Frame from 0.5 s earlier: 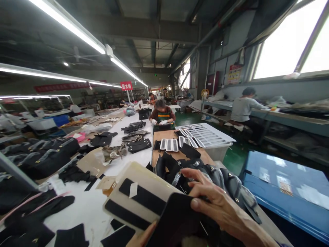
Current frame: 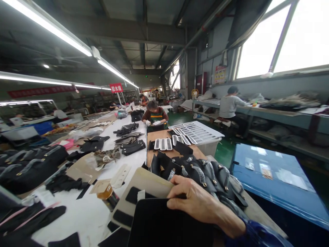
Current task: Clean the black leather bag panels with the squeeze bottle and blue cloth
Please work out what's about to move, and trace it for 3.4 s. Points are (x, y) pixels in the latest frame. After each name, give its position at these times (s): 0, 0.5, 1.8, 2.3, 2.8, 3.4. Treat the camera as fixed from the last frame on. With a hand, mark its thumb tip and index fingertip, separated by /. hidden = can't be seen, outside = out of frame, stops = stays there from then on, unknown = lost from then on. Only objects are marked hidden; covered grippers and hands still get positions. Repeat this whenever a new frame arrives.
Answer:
black leather bag panel with beige backing: (157, 213) (167, 209) (151, 215) (150, 218) (150, 212) (145, 212)
right hand: (167, 203)/(166, 208) (173, 200)/(173, 204) (161, 199)/(164, 205) (159, 200)/(163, 206) (161, 191)/(166, 201) (161, 194)/(165, 201)

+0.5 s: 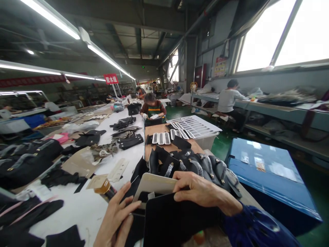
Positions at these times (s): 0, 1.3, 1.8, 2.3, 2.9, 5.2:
black leather bag panel with beige backing: (167, 209) (151, 218) (150, 223) (149, 216) (143, 216) (138, 224)
right hand: (174, 199)/(174, 203) (161, 201)/(165, 207) (159, 202)/(164, 208) (161, 192)/(167, 203) (161, 195)/(165, 203) (153, 196)/(158, 205)

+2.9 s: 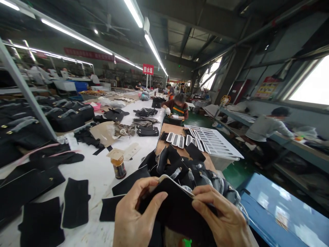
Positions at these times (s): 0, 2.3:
black leather bag panel with beige backing: (172, 209) (168, 214)
left hand: (162, 191)/(158, 184) (155, 190)/(155, 175)

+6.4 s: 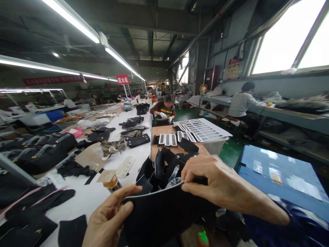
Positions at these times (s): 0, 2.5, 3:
black leather bag panel with beige backing: (162, 214) (183, 224) (172, 218)
left hand: (134, 196)/(134, 187) (159, 220)/(157, 203) (152, 216)/(154, 194)
right hand: (184, 184)/(189, 189) (174, 197)/(179, 198) (171, 197)/(176, 197)

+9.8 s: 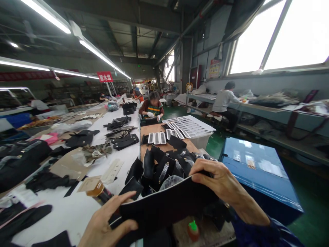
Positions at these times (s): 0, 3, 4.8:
left hand: (137, 215)/(134, 192) (157, 238)/(155, 235) unknown
right hand: (186, 174)/(189, 179) (207, 234)/(204, 226) (280, 241)/outside

